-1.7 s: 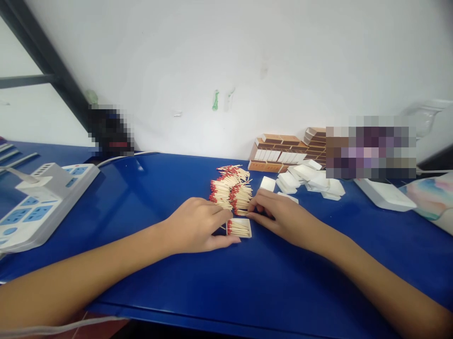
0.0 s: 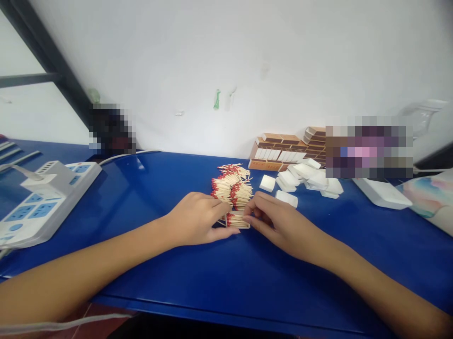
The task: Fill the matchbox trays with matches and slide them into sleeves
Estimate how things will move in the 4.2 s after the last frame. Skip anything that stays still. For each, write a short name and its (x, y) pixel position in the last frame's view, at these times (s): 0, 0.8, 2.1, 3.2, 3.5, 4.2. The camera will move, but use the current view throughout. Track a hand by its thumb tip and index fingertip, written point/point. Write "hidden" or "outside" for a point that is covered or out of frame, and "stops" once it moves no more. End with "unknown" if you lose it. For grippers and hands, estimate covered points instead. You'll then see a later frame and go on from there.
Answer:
white matchbox tray: (238, 220) (240, 221) (233, 204) (224, 183) (226, 182) (231, 184)
brown matchbox sleeve: (316, 130) (316, 130) (307, 124) (241, 183) (249, 180) (254, 184)
left hand: (240, 231)/(229, 213) (241, 235)/(232, 215) (233, 216)/(221, 203) (222, 191)/(218, 180) (224, 193)/(218, 180) (227, 195)/(226, 178)
right hand: (247, 218)/(250, 221) (248, 219)/(249, 221) (290, 135)/(313, 137) (242, 195)/(233, 168) (244, 189)/(247, 174) (247, 187)/(241, 180)

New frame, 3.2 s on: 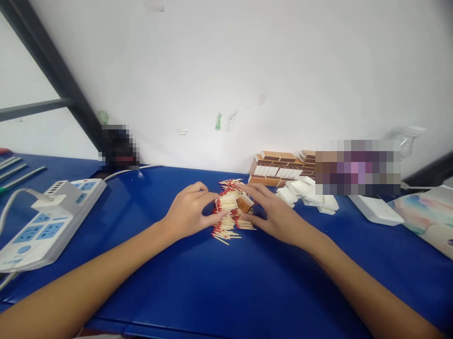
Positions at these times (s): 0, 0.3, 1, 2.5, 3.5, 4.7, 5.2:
brown matchbox sleeve: (244, 202) (251, 200) (255, 206) (232, 168) (244, 173) stops
white matchbox tray: hidden hidden hidden hidden (315, 182) (238, 258) (236, 246)
left hand: (226, 211)/(221, 198) (228, 213)/(222, 198) (232, 216)/(230, 199) (233, 174)/(232, 165) (207, 184)/(212, 184) (228, 270)/(227, 252) (228, 256)/(228, 241)
right hand: (245, 214)/(236, 188) (247, 209)/(249, 193) (250, 209)/(244, 199) (266, 193)/(267, 189) (309, 174)/(311, 177) (253, 228)/(254, 226) (244, 226)/(245, 225)

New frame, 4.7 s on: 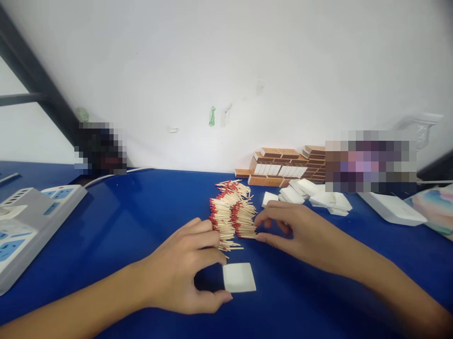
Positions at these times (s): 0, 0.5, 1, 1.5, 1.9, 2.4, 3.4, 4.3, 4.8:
white matchbox tray: (239, 278) (235, 262) (235, 259) (238, 262) (235, 251) (229, 238) (227, 234) (232, 236) (231, 234)
small bunch of red-tipped matches: (246, 234) (243, 233) (240, 231) (241, 229) (240, 227) (237, 230) (230, 237) (233, 244) (232, 242)
left hand: (228, 295)/(225, 271) (227, 275)/(226, 255) (228, 271)/(227, 251) (231, 280)/(232, 251) (231, 268)/(231, 243) (226, 250)/(224, 231) (225, 246)/(224, 226) (227, 252)/(232, 226) (226, 250)/(229, 224)
right hand: (256, 238)/(257, 234) (245, 234)/(246, 233) (243, 232)/(247, 235) (245, 233)/(247, 236) (247, 229)/(247, 233) unknown

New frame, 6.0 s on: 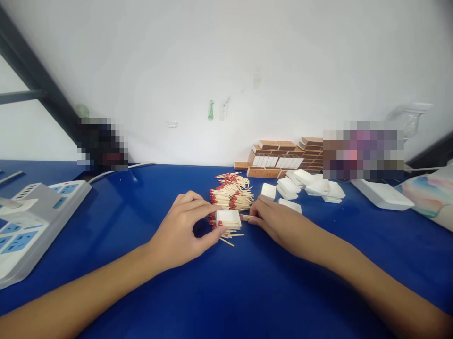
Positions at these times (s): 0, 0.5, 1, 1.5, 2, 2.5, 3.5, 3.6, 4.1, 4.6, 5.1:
white matchbox tray: (229, 219) (233, 226) (231, 224) (233, 222) (233, 222) (234, 223) (237, 228) (236, 228) (231, 218) stops
small bunch of red-tipped matches: (229, 223) (235, 231) hidden hidden hidden hidden hidden hidden hidden hidden hidden
small bunch of red-tipped matches: (244, 217) (237, 215) (234, 221) (234, 222) (234, 223) (235, 226) (237, 230) (236, 230) (232, 218) stops
left hand: (226, 226)/(228, 209) (231, 237)/(229, 218) (230, 234)/(229, 215) (230, 234)/(231, 214) (230, 234)/(232, 212) (229, 234)/(234, 213) (231, 242)/(237, 218) (232, 241)/(236, 217) (227, 229)/(231, 208) (226, 225)/(230, 204) (227, 226)/(229, 205)
right hand: (248, 216)/(256, 221) (244, 214)/(246, 223) (239, 222)/(242, 227) (239, 225)/(236, 226) (242, 220)/(236, 221) (240, 224)/(238, 226) (239, 232)/(239, 236) (240, 231)/(240, 235) (243, 224)/(236, 223) (244, 222)/(232, 221) (245, 224)/(230, 223)

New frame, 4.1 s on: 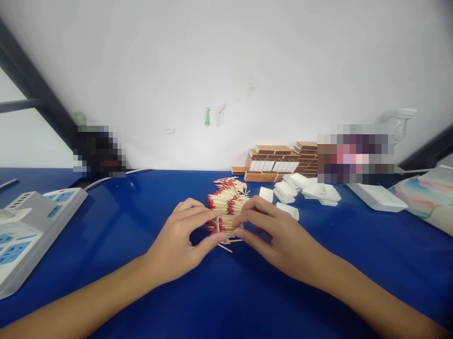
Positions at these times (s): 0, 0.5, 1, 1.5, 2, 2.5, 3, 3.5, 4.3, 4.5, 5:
white matchbox tray: (229, 224) (228, 220) (228, 221) (230, 224) (234, 232) (234, 231) (234, 233) (224, 215) (226, 218) (225, 217) (230, 224)
small bunch of red-tipped matches: (230, 224) (229, 220) (229, 221) (231, 224) (235, 233) (235, 232) (235, 234) (225, 216) (226, 219) (225, 218) hidden
small bunch of red-tipped matches: hidden hidden hidden hidden hidden hidden hidden (240, 211) (241, 213) (241, 210) (232, 220)
left hand: (225, 236)/(229, 214) (224, 231)/(227, 210) (225, 232)/(227, 211) (226, 235)/(227, 213) (229, 247)/(232, 221) (229, 246)/(233, 220) (230, 247)/(233, 221) (222, 225)/(220, 206) (223, 228)/(223, 208) (223, 227)/(222, 208) (229, 236)/(228, 214)
right hand: (241, 230)/(234, 229) (242, 228)/(230, 227) (243, 230)/(228, 230) (241, 235)/(229, 233) (240, 235)/(241, 238) (239, 234)/(243, 239) (238, 233)/(243, 237) (248, 213)/(244, 210) (242, 214)/(245, 217) (246, 208)/(248, 212) (236, 224)/(233, 223)

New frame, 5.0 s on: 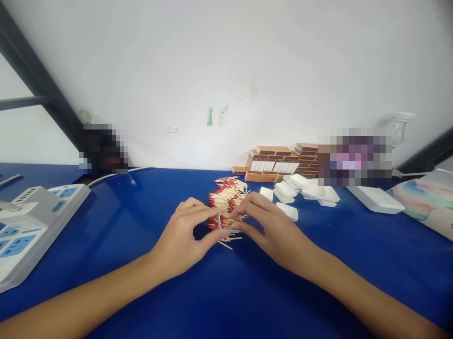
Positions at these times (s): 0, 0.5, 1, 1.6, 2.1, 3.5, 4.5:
small bunch of red-tipped matches: (233, 218) (236, 225) (235, 228) (235, 225) (235, 227) (233, 223) (234, 227)
left hand: (229, 232)/(228, 212) (231, 239)/(233, 217) (232, 243)/(233, 220) (229, 238)/(231, 216) (230, 238)/(231, 216) (229, 236)/(231, 214) (230, 240)/(231, 217)
right hand: (236, 222)/(233, 221) (237, 225)/(234, 226) (237, 228)/(236, 232) (246, 219)/(247, 221) (242, 224)/(241, 227) (242, 228)/(241, 232) (244, 231)/(241, 232)

